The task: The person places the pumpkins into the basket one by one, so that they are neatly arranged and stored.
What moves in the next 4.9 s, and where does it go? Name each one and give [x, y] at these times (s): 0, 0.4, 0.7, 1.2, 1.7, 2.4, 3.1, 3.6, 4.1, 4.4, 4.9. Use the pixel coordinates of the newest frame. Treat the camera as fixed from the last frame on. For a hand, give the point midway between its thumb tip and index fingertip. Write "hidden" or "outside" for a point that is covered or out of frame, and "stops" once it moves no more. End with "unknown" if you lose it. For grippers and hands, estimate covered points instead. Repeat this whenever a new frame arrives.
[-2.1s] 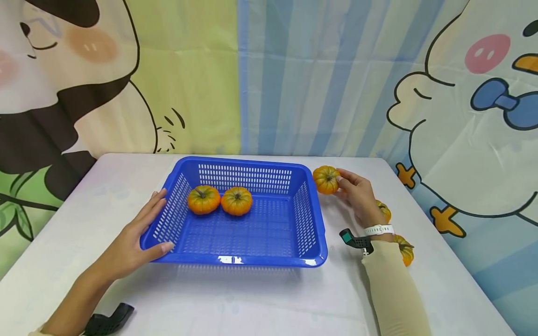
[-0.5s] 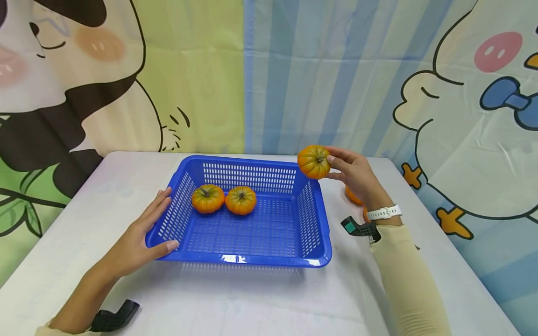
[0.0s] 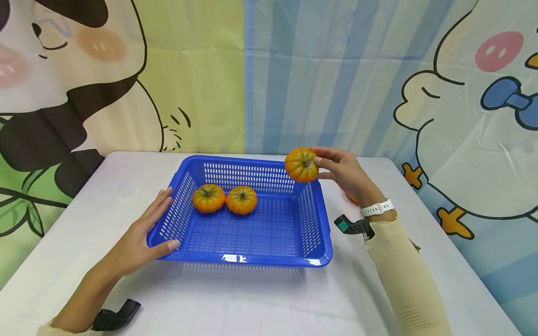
small orange pumpkin: [302, 165] [292, 167] [280, 171] [272, 174] [265, 183] [270, 193] [272, 198] stops
right hand: [310, 154] [299, 157] [287, 159] [277, 163] [267, 171] [270, 182] [271, 188] [271, 189] [270, 183] [270, 179] [270, 177]

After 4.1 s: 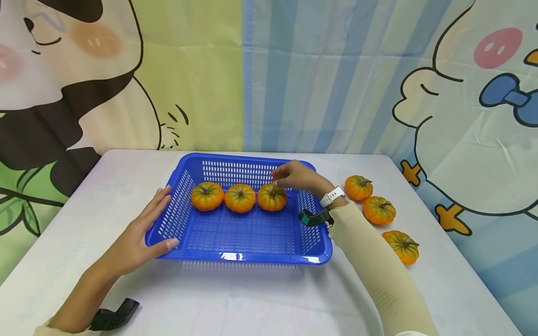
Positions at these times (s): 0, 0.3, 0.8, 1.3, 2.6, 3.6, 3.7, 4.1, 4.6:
right hand: [269, 181] [269, 177] [269, 175] [270, 175] [300, 176] [329, 188] [333, 190] [345, 194] [371, 199]

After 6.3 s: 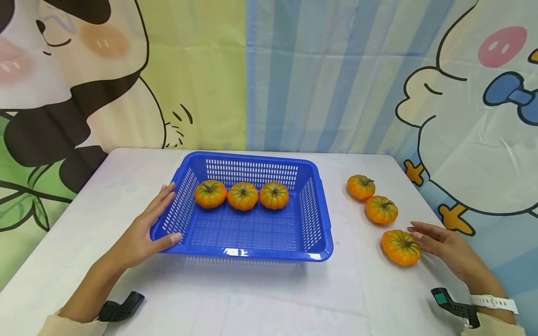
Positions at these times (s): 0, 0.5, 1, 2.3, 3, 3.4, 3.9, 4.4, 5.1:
small orange pumpkin: [401, 247] [399, 246] [396, 249] [363, 219] [351, 205] [337, 194] [319, 183] [302, 176] [277, 168]
right hand: [411, 230] [406, 232] [400, 239] [374, 208] [368, 195] [353, 184] [333, 173] [315, 163] [284, 156]

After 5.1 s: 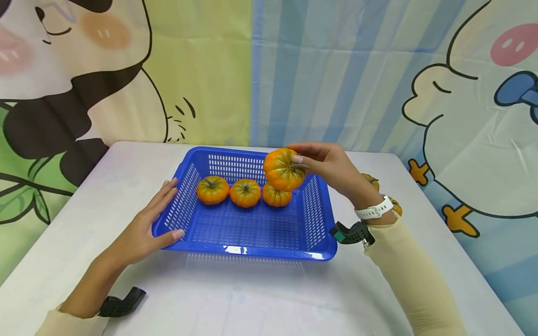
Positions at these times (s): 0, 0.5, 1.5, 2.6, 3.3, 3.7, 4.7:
small orange pumpkin: [285, 170] [261, 164] [206, 190] [212, 220] [212, 230] [208, 231] [204, 230]
right hand: [289, 154] [265, 148] [204, 174] [203, 207] [205, 218] [205, 217] [204, 206]

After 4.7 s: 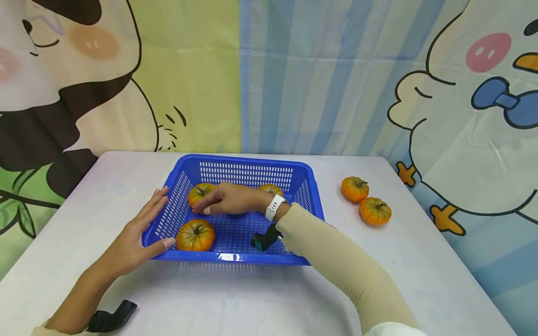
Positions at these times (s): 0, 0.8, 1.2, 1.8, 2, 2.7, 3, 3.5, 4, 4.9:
right hand: [196, 213] [209, 193] [230, 187] [265, 173] [277, 172] [305, 174] [316, 177] [339, 181] [368, 180] [399, 185]

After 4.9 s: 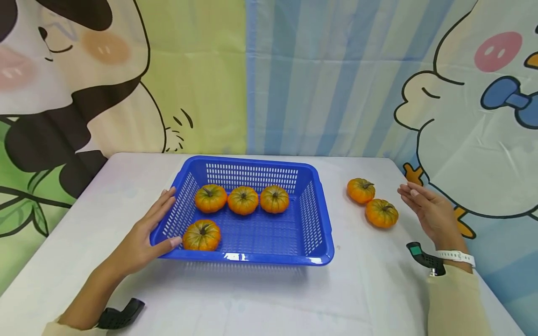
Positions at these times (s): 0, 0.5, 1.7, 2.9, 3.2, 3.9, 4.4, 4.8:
small orange pumpkin: [382, 214] [382, 214] [380, 214] [381, 203] [376, 197] [356, 195] [350, 193] [344, 197]
right hand: [405, 186] [402, 198] [388, 207] [390, 198] [386, 191] [370, 187] [365, 184] [361, 185]

